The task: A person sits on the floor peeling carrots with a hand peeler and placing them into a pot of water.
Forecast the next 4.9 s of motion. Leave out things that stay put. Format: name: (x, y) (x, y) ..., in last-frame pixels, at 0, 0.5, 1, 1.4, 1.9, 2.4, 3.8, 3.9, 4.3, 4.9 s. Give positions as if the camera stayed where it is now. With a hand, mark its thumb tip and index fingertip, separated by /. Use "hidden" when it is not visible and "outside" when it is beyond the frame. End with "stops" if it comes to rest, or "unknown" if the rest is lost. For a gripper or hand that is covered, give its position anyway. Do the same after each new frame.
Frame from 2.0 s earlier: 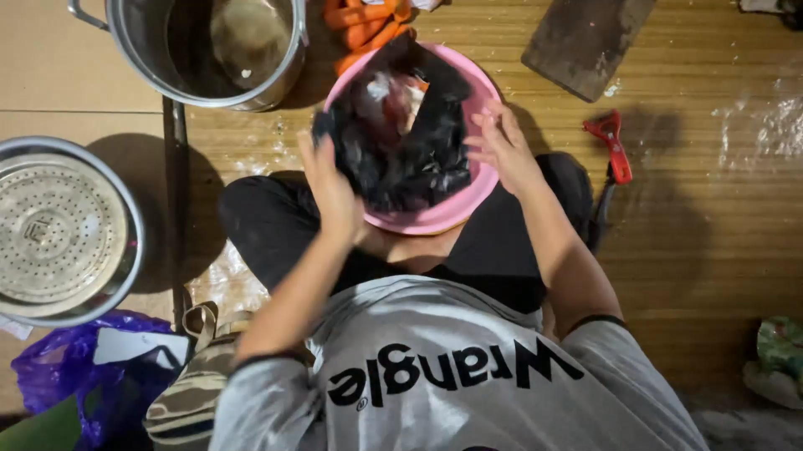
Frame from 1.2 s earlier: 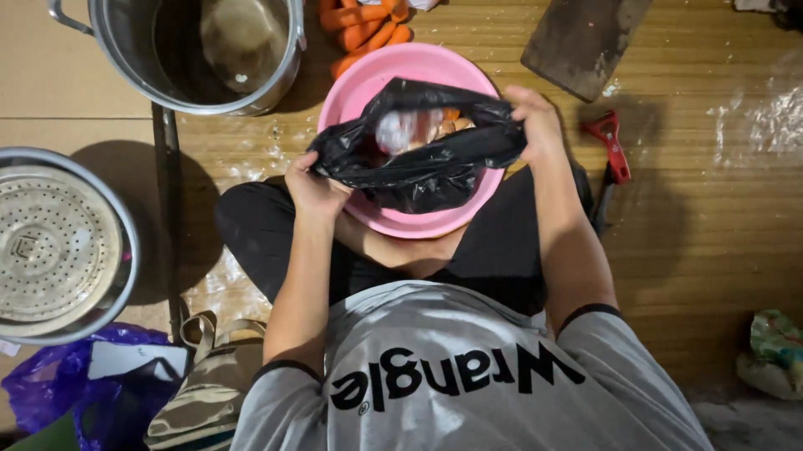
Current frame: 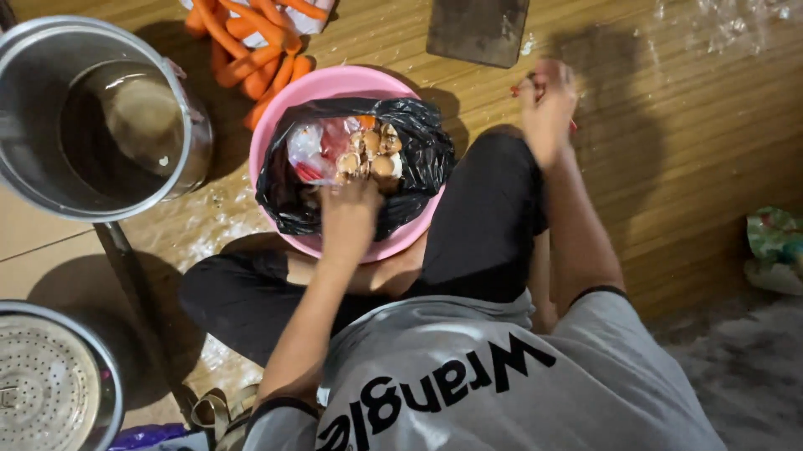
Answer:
black plastic bag with scraps: (354, 163) (365, 165) (374, 166) (373, 158) (353, 152) (332, 202) (328, 161) stops
red hand peeler: (542, 100) (577, 115) (601, 147) (699, 137) (639, 159) (451, 148) (370, 193) (368, 190) stops
white plastic bag: (291, 13) (291, 13) (291, 13) (291, 13) (291, 13) (291, 13) (291, 13) outside outside outside
left hand: (377, 198)/(369, 184) (394, 235)/(398, 220) (409, 235)/(413, 222) (416, 227)/(414, 213) (409, 246)/(396, 221) (302, 133)/(295, 130) (304, 24)/(302, 17) (303, 8)/(289, 4) (298, 28)/(300, 24) (312, 57)/(303, 54)
right hand: (530, 84)/(538, 65) (572, 141)/(588, 138) (597, 161)/(607, 165) (685, 161)/(714, 173) (627, 176)/(644, 181) (431, 141)/(423, 135) (371, 199)/(363, 189) (369, 199)/(361, 193) (361, 191)/(357, 179) (365, 190)/(360, 181)

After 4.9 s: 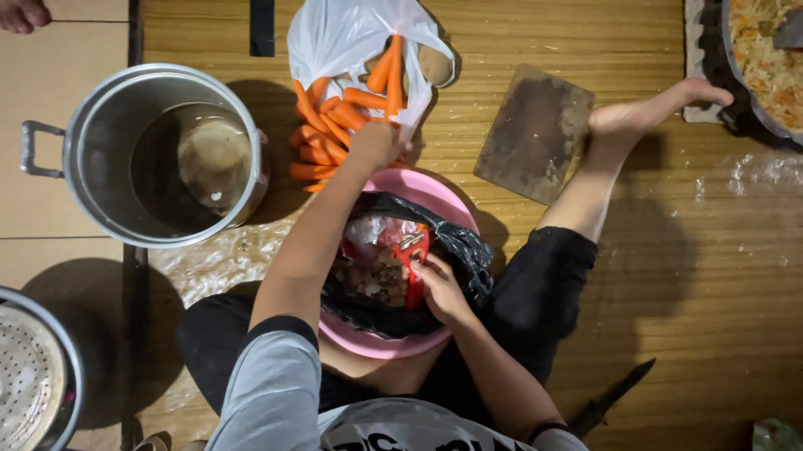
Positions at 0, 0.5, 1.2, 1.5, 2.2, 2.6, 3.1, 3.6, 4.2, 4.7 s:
red hand peeler: (414, 261) (410, 254) (442, 239) (409, 259) (420, 252) (411, 252) (424, 240) (404, 244) (422, 243) (393, 254)
long tapered carrot: (395, 78) (403, 63) (346, 255) (370, 270) (376, 266) (376, 271) (364, 248) (373, 263) (370, 261) (362, 264)
left hand: (399, 147)/(391, 143) (403, 92)/(392, 93) (350, 269)/(330, 248) (383, 284)/(368, 254) (376, 286)/(368, 259) (378, 288)/(372, 259) (361, 273)/(350, 242) (373, 273)/(375, 244) (359, 281)/(354, 253) (367, 280)/(365, 248)
right hand: (413, 264)/(410, 255) (417, 257)/(405, 250) (455, 226)/(441, 240) (379, 252)/(400, 256) (409, 232)/(428, 253) (396, 238)/(408, 250) (391, 225)/(406, 233) (382, 232)/(397, 244) (414, 216)/(425, 226) (369, 238)/(386, 242)

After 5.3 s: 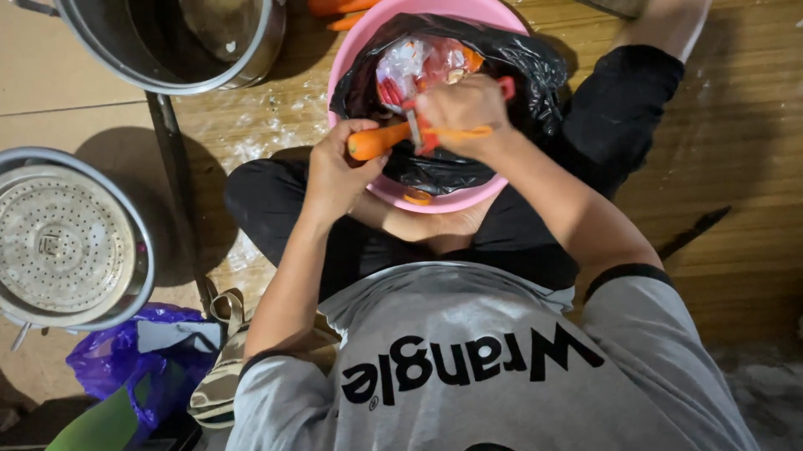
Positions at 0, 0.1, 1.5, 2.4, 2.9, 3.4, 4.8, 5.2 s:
red hand peeler: (444, 120) (430, 125) (425, 131) (470, 112) (413, 128) (415, 129) (411, 131) (467, 116)
long tapered carrot: (381, 139) (380, 141) (383, 153) (362, 136) (374, 142) (378, 147) (372, 145) (380, 144)
left hand: (380, 162)/(371, 128) (379, 163)/(378, 126) (387, 172)/(379, 140) (347, 165)/(330, 131) (386, 159)/(369, 126) (384, 167)/(373, 135) (375, 164)/(365, 128) (370, 169)/(357, 132)
right hand: (422, 101)/(435, 109) (404, 107)/(419, 114) (398, 116)/(408, 110) (457, 87)/(471, 99) (385, 107)/(406, 117) (394, 113)/(411, 117) (385, 113)/(404, 125) (452, 94)/(469, 112)

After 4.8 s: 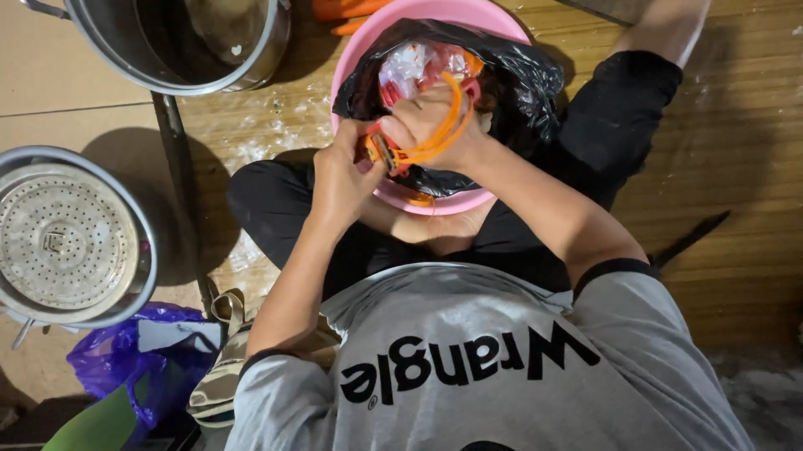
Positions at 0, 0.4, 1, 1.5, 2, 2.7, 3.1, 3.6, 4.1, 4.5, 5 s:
red hand peeler: (414, 133) (470, 119) (442, 124) (413, 137) (460, 123) (434, 139) (438, 131) (500, 118) (511, 131) (482, 155) (453, 134)
long tapered carrot: (375, 147) (381, 146) (384, 147) (376, 152) (367, 152) (368, 167) (373, 158) (205, 30) (231, 8) stops
short carrot: hidden hidden hidden hidden hidden hidden hidden hidden hidden outside (395, 125)
left hand: (378, 165)/(368, 129) (373, 169)/(361, 133) (381, 176)/(366, 145) (378, 169)/(365, 141) (326, 167)/(318, 132) (402, 167)/(390, 146) (411, 156)/(394, 145) (260, 9)/outside outside (342, 17)/outside (419, 146)/(402, 104)
right hand: (388, 115)/(407, 127) (454, 97)/(471, 115) (422, 111)/(442, 111) (393, 118)/(411, 129) (447, 98)/(467, 121) (418, 125)/(432, 128) (420, 136)/(424, 110) (419, 147)/(423, 100) (482, 139)/(500, 123) (460, 127)/(461, 154) (453, 101)/(474, 131)

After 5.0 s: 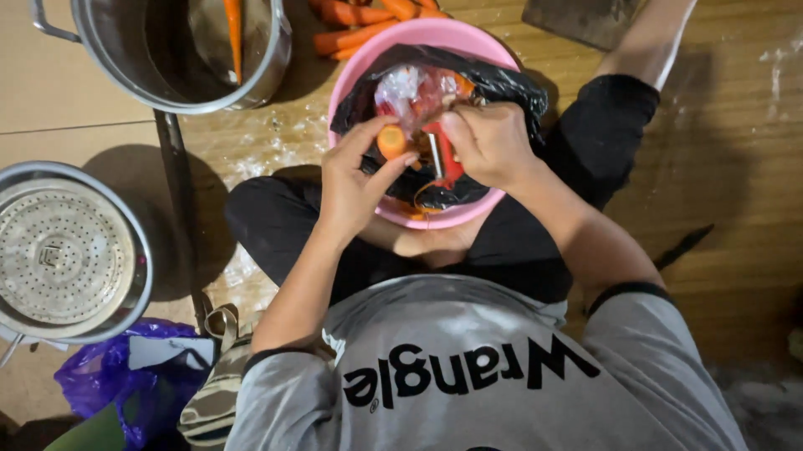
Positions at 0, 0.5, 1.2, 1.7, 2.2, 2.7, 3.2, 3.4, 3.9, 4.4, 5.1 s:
red hand peeler: (447, 148) (439, 145) (431, 143) (443, 142) (441, 136) (417, 140) (451, 125) (422, 139) (449, 131) (435, 133) (440, 134)
short carrot: (391, 140) (381, 163) (373, 158) (405, 142) (402, 153) (376, 146) (382, 150) (377, 150) (375, 140) (383, 151) (383, 154)
left hand: (415, 160)/(398, 120) (403, 177)/(402, 140) (399, 173)/(398, 137) (405, 164)/(404, 128) (401, 182)/(392, 143) (375, 168)/(360, 119) (376, 174)/(364, 131) (378, 172)/(370, 137) (372, 163)/(367, 138) (382, 175)/(367, 149) (379, 177)/(364, 151)
right hand: (446, 117)/(466, 145) (422, 124)/(437, 136) (415, 121)/(423, 130) (436, 110)/(450, 133) (431, 102)/(448, 123) (398, 117)/(414, 129) (438, 100)/(448, 111) (388, 135)/(401, 126) (433, 103)/(444, 115) (400, 127)/(432, 124) (401, 136)/(434, 114)

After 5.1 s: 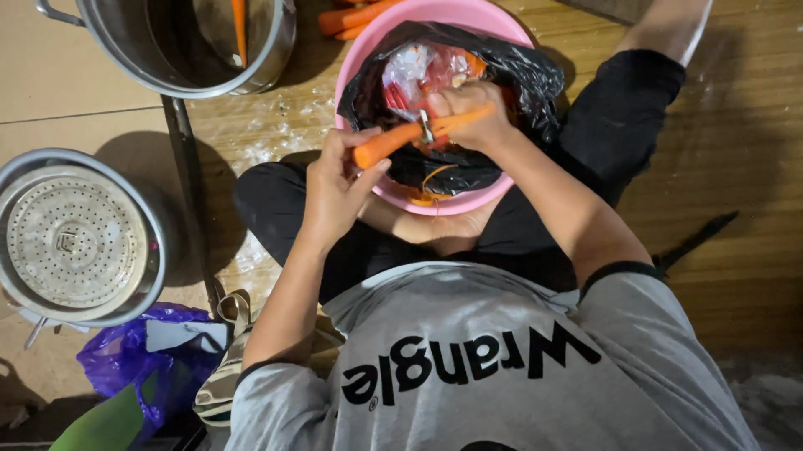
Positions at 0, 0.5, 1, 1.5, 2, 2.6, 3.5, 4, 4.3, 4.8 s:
red hand peeler: (447, 123) (416, 139) (417, 140) (437, 130) (457, 125) (461, 129) (466, 181) (473, 159) (463, 122) (448, 134)
short carrot: (386, 144) (382, 153) (380, 150) (381, 140) (383, 143) (387, 146) (239, 62) (236, 38) stops
thick carrot: hidden hidden hidden hidden hidden hidden outside outside (375, 72) (383, 165)
left hand: (382, 169)/(367, 141) (388, 168)/(374, 143) (390, 162)/(372, 131) (384, 157)/(367, 128) (382, 162)/(366, 136) (384, 167)/(369, 143) outside outside (398, 109)/(385, 54) (415, 163)/(403, 160)
right hand: (407, 125)/(440, 102) (393, 124)/(417, 134) (380, 120)/(408, 128) (414, 108)/(435, 125) (442, 108)/(459, 124) (442, 109)/(457, 126) (438, 168)/(442, 181) (455, 130)/(451, 152) (468, 83)/(474, 132) (427, 113)/(451, 123)

